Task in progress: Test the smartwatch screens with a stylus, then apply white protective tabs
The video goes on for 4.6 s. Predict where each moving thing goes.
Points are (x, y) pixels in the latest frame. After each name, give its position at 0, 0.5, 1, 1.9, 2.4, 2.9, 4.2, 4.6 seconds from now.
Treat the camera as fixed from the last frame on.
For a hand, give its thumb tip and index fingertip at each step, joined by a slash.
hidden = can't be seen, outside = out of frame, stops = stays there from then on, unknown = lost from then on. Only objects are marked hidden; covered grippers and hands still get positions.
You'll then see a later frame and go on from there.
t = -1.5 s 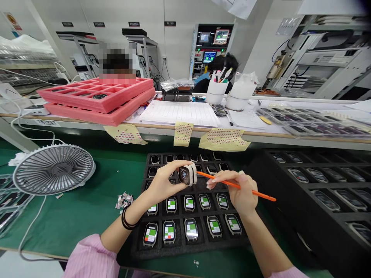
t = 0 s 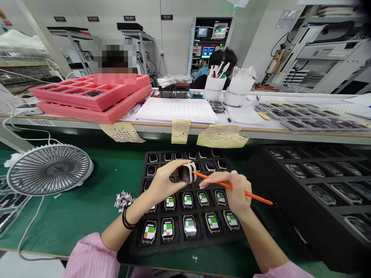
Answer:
orange stylus: (233, 188) (213, 175) (218, 173) (222, 170) (205, 177) (231, 175) (230, 170) (219, 166)
silver square smartwatch: (185, 174) (188, 173) (190, 173) (186, 165) (181, 182) stops
silver square smartwatch: (193, 171) (195, 170) (197, 168) (201, 166) (199, 182) stops
silver square smartwatch: (151, 208) (151, 208) (151, 208) (151, 208) (150, 208) (149, 208) (157, 199) (175, 178)
silver square smartwatch: hidden hidden hidden hidden (228, 180) (226, 178) (215, 170) (206, 167)
left hand: (185, 178)/(192, 163) (189, 177)/(194, 161) (193, 179)/(198, 166) (189, 174)/(185, 158) (186, 189)/(182, 183) (150, 198)/(147, 199) (161, 203)/(163, 186) (182, 181)/(182, 158)
right hand: (234, 173)/(208, 185) (190, 175)/(204, 175) (196, 173)/(209, 174) (203, 164)/(213, 170) (196, 179)/(202, 179) (226, 170)/(225, 174) (219, 166)/(214, 164) (210, 162)/(206, 160)

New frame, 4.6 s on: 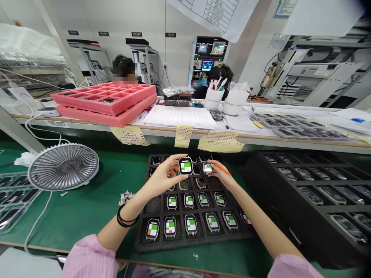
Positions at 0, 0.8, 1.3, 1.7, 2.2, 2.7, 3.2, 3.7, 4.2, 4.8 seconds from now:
silver square smartwatch: (207, 168) (199, 166) (198, 166) (200, 166) (199, 164) (199, 164) (201, 167) (199, 164) (200, 164) (202, 167)
left hand: (188, 176)/(187, 157) (188, 165)/(188, 160) (187, 165)/(188, 159) (185, 161)/(187, 159) (190, 169)/(189, 159) (190, 171)/(189, 158) (185, 162)/(189, 161) (188, 168)/(190, 159) (189, 169)/(190, 158) (186, 161)/(188, 162)
right hand: (211, 163)/(207, 162) (200, 163)/(198, 162) (200, 166)/(197, 162) (201, 166)/(200, 163) (201, 167)/(199, 160) (199, 169)/(198, 160) (200, 166)/(200, 162) (200, 167)/(199, 160) (200, 167)/(200, 160) (203, 162)/(201, 163)

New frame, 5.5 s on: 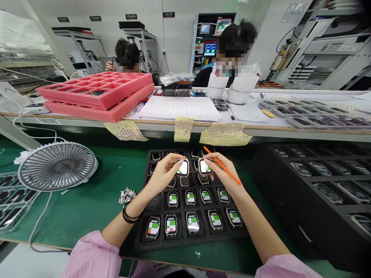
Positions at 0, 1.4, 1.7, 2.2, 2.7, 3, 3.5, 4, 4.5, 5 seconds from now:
orange stylus: (223, 166) (220, 165) (221, 165) (218, 167) (221, 165) (219, 166) (215, 167) (213, 171) (219, 176) (218, 175)
silver square smartwatch: (182, 167) (186, 162) (183, 162) (178, 165) (181, 161) (178, 164) (186, 167) (187, 174) (190, 179) (193, 180)
silver square smartwatch: (205, 166) (200, 162) (203, 162) (201, 167) (204, 164) (202, 166) (197, 167) (195, 171) (199, 178) (201, 179)
left hand: (184, 161)/(185, 161) (187, 165)/(188, 155) (187, 167)/(186, 155) (183, 159)/(182, 160) (187, 165)/(184, 155) (182, 157)/(182, 159) (189, 175)/(190, 160) (193, 181)/(194, 167) (194, 182)/(199, 171) (197, 184)/(201, 172)
right hand: (204, 161)/(204, 161) (203, 166)/(202, 156) (201, 167)/(202, 157) (200, 164)/(200, 162) (204, 160)/(203, 159) (203, 162)/(202, 160) (201, 161)/(196, 160) (195, 178)/(191, 162) (199, 181)/(192, 167) (195, 184)/(191, 168)

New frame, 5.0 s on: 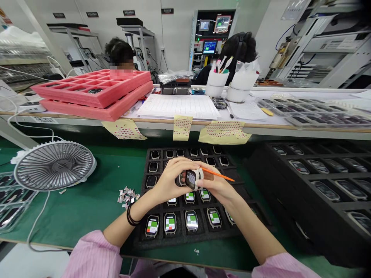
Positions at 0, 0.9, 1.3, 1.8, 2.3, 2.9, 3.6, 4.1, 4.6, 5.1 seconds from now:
orange stylus: (217, 174) (247, 178) (249, 183) (246, 187) (209, 177) (218, 171) (239, 168) (244, 171) (237, 174) (232, 173)
silver square smartwatch: (191, 179) (188, 176) (189, 177) (188, 176) (190, 173) (192, 170) (171, 180) (151, 200) stops
silver square smartwatch: (200, 178) (197, 175) (198, 175) (197, 174) (197, 170) (201, 170) (227, 164) (231, 175) (231, 177) (221, 175)
left hand: (196, 183)/(199, 171) (192, 181)/(194, 166) (193, 182)/(195, 167) (194, 181)/(195, 167) (190, 177)/(193, 164) (194, 178)/(191, 162) (174, 186)/(171, 173) (153, 206)/(157, 194) (160, 204)/(163, 196) (160, 201)/(164, 196)
right hand: (193, 183)/(189, 166) (227, 170)/(208, 178) (227, 174)/(207, 180) (222, 177)/(203, 182) (187, 179)/(202, 170) (199, 167)/(209, 166) (225, 161)/(231, 162) (232, 169)/(239, 171) (228, 172)/(234, 172) (222, 172)/(230, 172)

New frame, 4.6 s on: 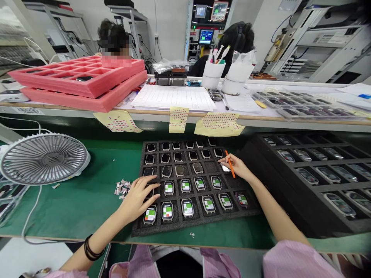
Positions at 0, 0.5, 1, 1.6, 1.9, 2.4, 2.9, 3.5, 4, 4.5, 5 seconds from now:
orange stylus: (230, 164) (226, 163) (218, 171) (191, 187) (189, 184) (189, 182) (190, 184) (209, 153) (211, 154) stops
silver square smartwatch: (225, 167) (216, 165) (211, 167) stops
silver square smartwatch: (169, 188) (169, 188) (169, 188) (169, 186) (171, 187) (172, 187) (172, 187) (173, 154) (180, 154) stops
silver square smartwatch: (185, 185) (185, 185) (185, 185) (184, 185) (182, 187) (180, 185) (183, 187) (190, 150) (193, 153) stops
left hand: (157, 194)/(160, 186) (158, 191)/(160, 186) (160, 192)/(162, 189) (169, 191)/(169, 181) (169, 194)/(171, 184) (170, 194)/(173, 183) (170, 194)/(173, 181) (177, 148)/(178, 147) (183, 156)/(185, 149) stops
right hand: (222, 163)/(228, 163) (216, 162)/(224, 162) (210, 171)/(218, 172) (186, 184)/(188, 187) (182, 182)/(184, 183) (179, 177)/(181, 183) (180, 182)/(177, 181) (190, 154)/(190, 144) (195, 149)/(192, 148) (196, 152)/(193, 147) (196, 152)/(193, 147)

